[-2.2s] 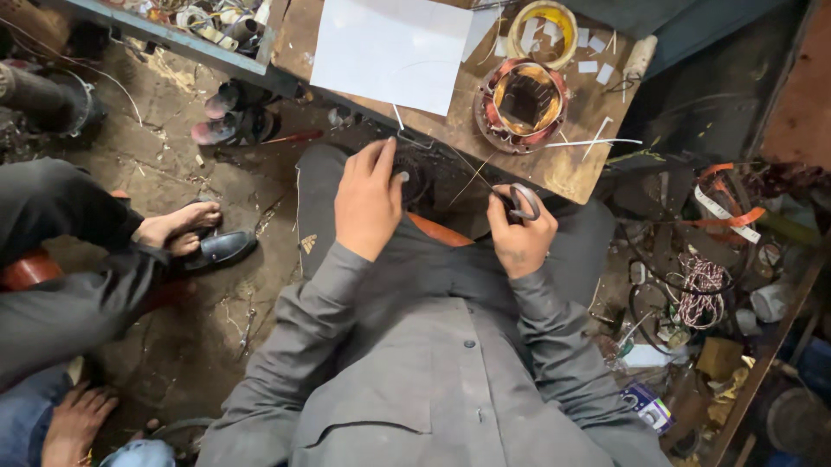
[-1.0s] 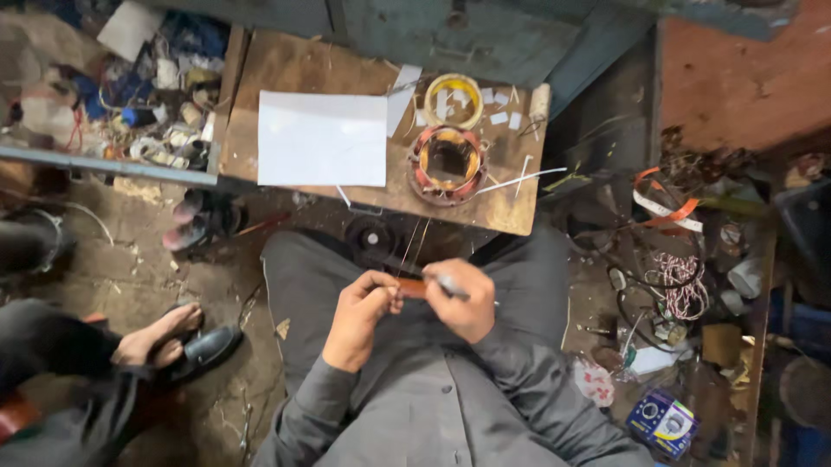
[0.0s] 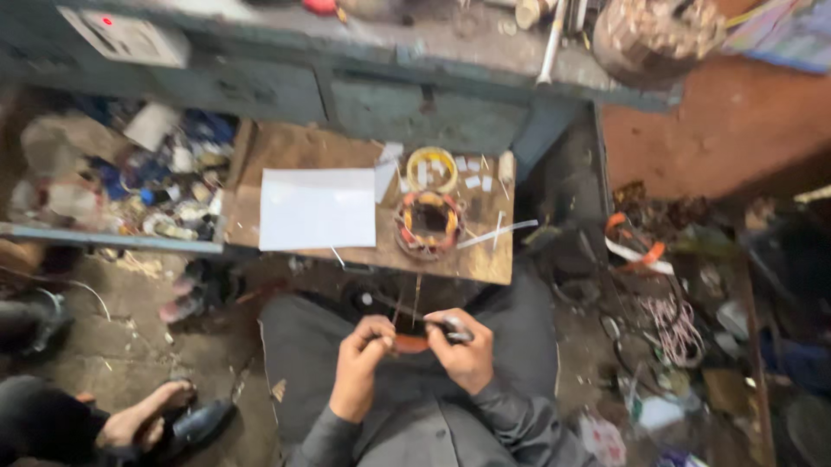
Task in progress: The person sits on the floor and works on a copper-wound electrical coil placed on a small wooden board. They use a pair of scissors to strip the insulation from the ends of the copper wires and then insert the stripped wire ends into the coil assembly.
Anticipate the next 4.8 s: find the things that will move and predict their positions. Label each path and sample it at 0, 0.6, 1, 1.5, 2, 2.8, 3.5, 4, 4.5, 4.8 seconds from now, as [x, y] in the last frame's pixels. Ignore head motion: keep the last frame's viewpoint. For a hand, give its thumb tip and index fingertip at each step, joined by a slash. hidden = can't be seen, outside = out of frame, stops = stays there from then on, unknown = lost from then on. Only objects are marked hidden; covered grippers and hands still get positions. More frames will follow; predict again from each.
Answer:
metal scissors: [435, 324] [438, 338] [500, 339] [501, 338] [505, 343] [506, 341] [437, 312] [416, 309] [402, 329] [407, 325]
copper wire lead: [417, 298] [417, 298] hidden hidden hidden hidden [373, 280] [379, 282] stops
left hand: [387, 339]/[390, 338] [390, 329]/[385, 328] [294, 413]/[287, 378] [208, 418]/[227, 357] [208, 421]/[234, 369] [270, 344]/[249, 333] [358, 294]/[368, 282] [351, 306]/[379, 294] [348, 315]/[377, 301] [348, 317]/[377, 302]
right hand: [431, 322]/[431, 315] [443, 341]/[442, 331] [498, 343]/[503, 333] [502, 348]/[510, 342] [504, 348]/[510, 343] [501, 341]/[505, 336] [433, 314]/[435, 307] [414, 317]/[414, 306] [408, 327]/[406, 315] [409, 324]/[409, 313]

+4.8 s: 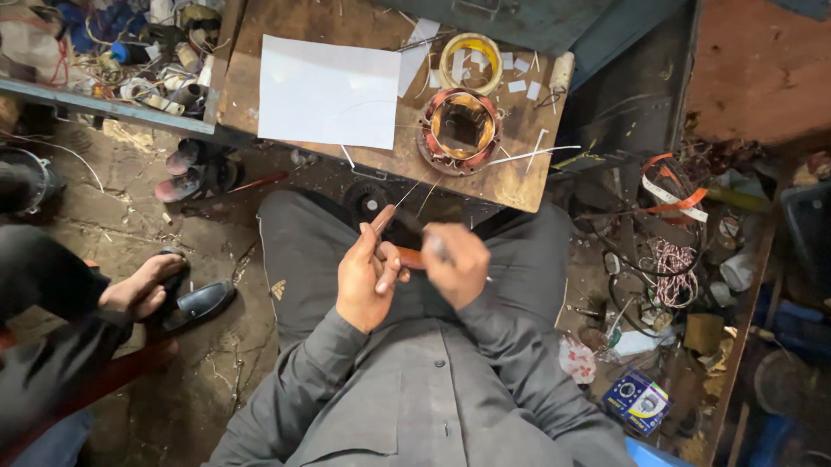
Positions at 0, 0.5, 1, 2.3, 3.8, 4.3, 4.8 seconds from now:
metal scissors: [426, 241] [414, 256] [463, 238] [413, 259] [486, 262] [490, 267] [451, 236]
left hand: [360, 223]/[394, 209] [358, 228]/[392, 214] [396, 217]/[403, 186] [356, 240]/[386, 220] [401, 200]/[404, 180] [435, 194]/[442, 162] [383, 227]/[417, 210]
right hand: [428, 241]/[430, 230] [424, 254]/[424, 239] [461, 240]/[465, 234] [430, 270]/[427, 248] [481, 263]/[481, 255] [486, 266]/[486, 259] [449, 242]/[450, 228]

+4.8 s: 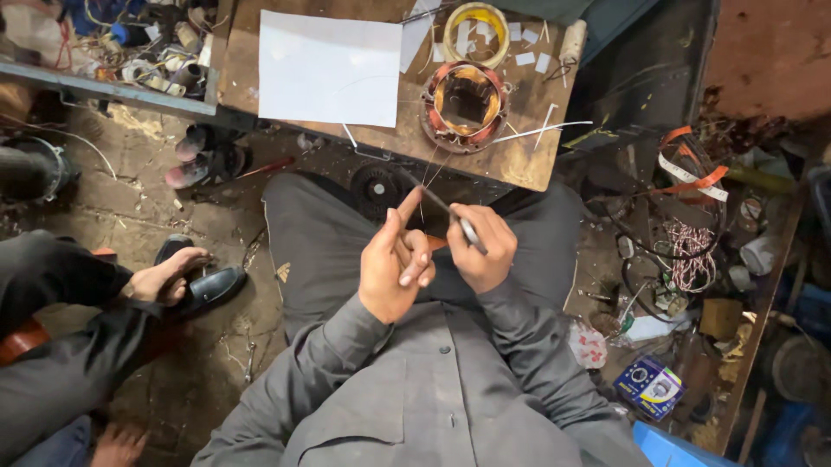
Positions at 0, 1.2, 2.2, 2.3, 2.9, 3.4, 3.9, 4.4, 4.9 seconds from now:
metal scissors: [457, 219] [450, 239] [471, 253] [467, 238] [466, 246] [474, 247] [485, 257] [486, 239] [467, 223]
copper wire lead: [428, 184] [431, 199] [439, 210] [440, 209] [445, 209] [447, 213] [451, 211] [448, 200] [444, 190]
left hand: [388, 211]/[422, 193] [413, 250]/[426, 257] [421, 265]/[431, 266] [424, 267]/[432, 267] [428, 271]/[436, 267] [427, 272]/[439, 266] [432, 267]/[443, 254] [372, 192]/[368, 159] [403, 269]/[414, 270]
right hand: [455, 226]/[456, 211] [452, 234]/[448, 222] [462, 248]/[458, 237] [466, 248]/[463, 237] [468, 258]/[466, 245] [470, 257]/[470, 245] [478, 250]/[477, 239] [481, 240]/[483, 230] [465, 235]/[463, 226]

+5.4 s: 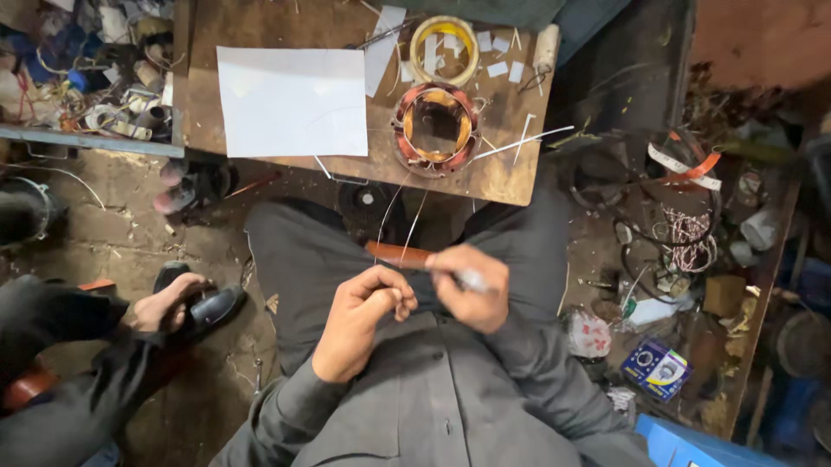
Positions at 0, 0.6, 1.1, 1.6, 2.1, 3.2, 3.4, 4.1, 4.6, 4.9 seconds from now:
metal scissors: [448, 270] [458, 275] [478, 246] [459, 242] [447, 260] [461, 274] [472, 269] [504, 269] [436, 252] [430, 258]
copper wire lead: [413, 227] [419, 227] [429, 222] [416, 226] [406, 229] [412, 226] [412, 226] [411, 213] [410, 205] [411, 205]
left hand: [396, 292]/[408, 295] [406, 295]/[414, 293] [423, 273]/[432, 266] [349, 230]/[353, 223] [396, 286]/[406, 284] [418, 310]/[426, 299] [428, 312]/[434, 300] [405, 204]/[414, 175] [383, 229]/[409, 202] [382, 233]/[409, 205]
right hand: [441, 257]/[434, 250] [445, 263]/[440, 255] [472, 247]/[471, 240] [456, 243]/[456, 236] [441, 256]/[436, 245] [454, 273]/[450, 262] [466, 267]/[466, 260] [492, 266]/[491, 261] [439, 251]/[438, 234] [436, 257]/[436, 239]

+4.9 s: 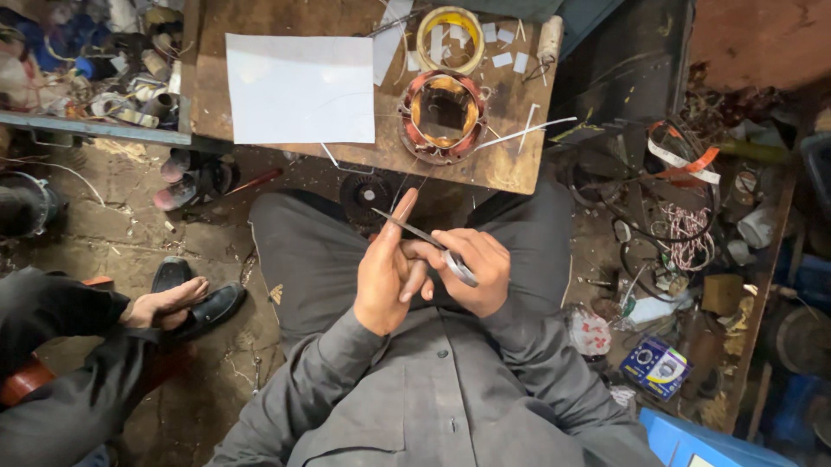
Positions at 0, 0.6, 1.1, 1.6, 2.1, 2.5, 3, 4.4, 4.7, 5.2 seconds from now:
metal scissors: [436, 245] [451, 241] [450, 244] [441, 253] [438, 260] [474, 247] [450, 245] [531, 251] stops
copper wire lead: [419, 189] [421, 193] [423, 192] [421, 197] [422, 197] [422, 196] [420, 197] [409, 215] [396, 206] [377, 192]
copper wire lead: [396, 195] [396, 195] [396, 195] [396, 195] [396, 195] [396, 195] [396, 195] hidden hidden [368, 194]
left hand: [389, 220]/[415, 194] [388, 226]/[416, 200] [388, 229]/[415, 204] [388, 232]/[415, 207] [386, 236]/[415, 211] [384, 235]/[412, 211] [386, 235]/[412, 211] [445, 197]/[407, 141] [411, 193]/[411, 178] [350, 163]/[349, 150]
right hand: [442, 245]/[443, 226] [447, 243]/[450, 230] [446, 247]/[446, 234] [441, 255]/[443, 241] [442, 262]/[442, 249] [471, 251]/[473, 243] [449, 249]/[450, 238] [529, 250]/[530, 249] stops

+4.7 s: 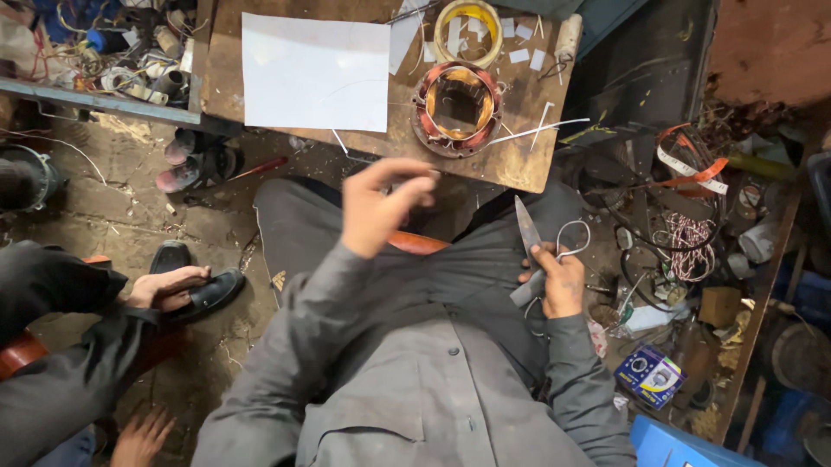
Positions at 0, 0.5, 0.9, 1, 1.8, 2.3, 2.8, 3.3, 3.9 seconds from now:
copper wire lead: [410, 195] [390, 181] [392, 189] stops
left hand: [424, 184]/[424, 169] [363, 151]/[362, 139] [321, 101]/[335, 94] [263, 103]/[281, 97] [361, 85]/[370, 78] [248, 157]/[256, 156] [361, 204]/[358, 202] [363, 202]/[361, 201] [369, 204]/[367, 203]
right hand: [536, 247]/[535, 248] [532, 250]/[532, 250] [534, 251]/[535, 250] [534, 251]/[535, 250] [532, 253]/[532, 253] [531, 252]/[531, 252] [530, 255]/[530, 254] [539, 255]/[584, 247] [532, 256]/[579, 238]

